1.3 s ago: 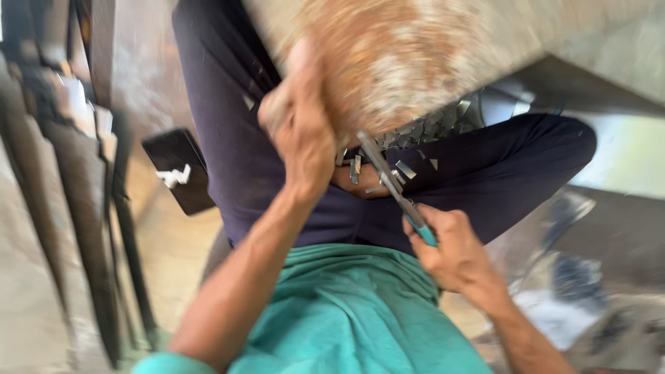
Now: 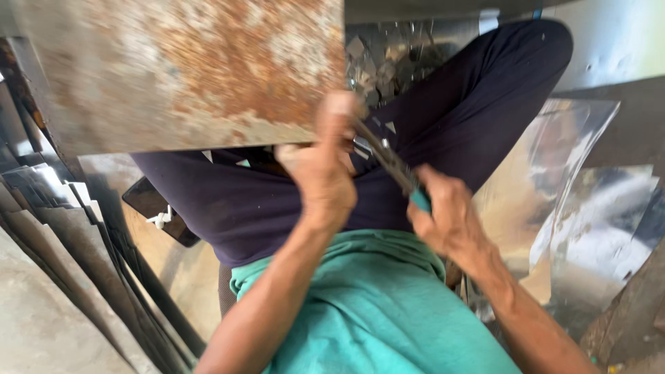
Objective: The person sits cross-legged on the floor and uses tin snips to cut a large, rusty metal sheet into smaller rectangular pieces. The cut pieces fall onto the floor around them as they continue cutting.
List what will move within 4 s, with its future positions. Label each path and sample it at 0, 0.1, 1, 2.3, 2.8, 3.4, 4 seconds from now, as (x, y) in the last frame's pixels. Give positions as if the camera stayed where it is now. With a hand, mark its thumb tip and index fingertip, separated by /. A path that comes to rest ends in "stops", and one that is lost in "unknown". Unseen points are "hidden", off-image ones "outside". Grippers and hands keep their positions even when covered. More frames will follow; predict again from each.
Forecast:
large rusty metal sheet: (197, 62) (220, 64) (280, 52) (177, 60) (227, 55) (253, 41) (346, 41)
tin snips with teal handles: (393, 166) (395, 182) (397, 184) (324, 167) (398, 169) (377, 196) (325, 174)
left hand: (334, 103)/(316, 95) (365, 105)/(348, 102) (393, 120)/(384, 107) (219, 163)/(178, 116) (288, 154)/(285, 145) (120, 100)/(121, 95) (252, 145)/(219, 140)
right hand: (415, 204)/(415, 194) (407, 221)/(403, 213) (381, 241)/(366, 220) (358, 219)/(336, 191) (428, 222)/(422, 210) (405, 247)/(385, 225) (353, 228)/(349, 222)

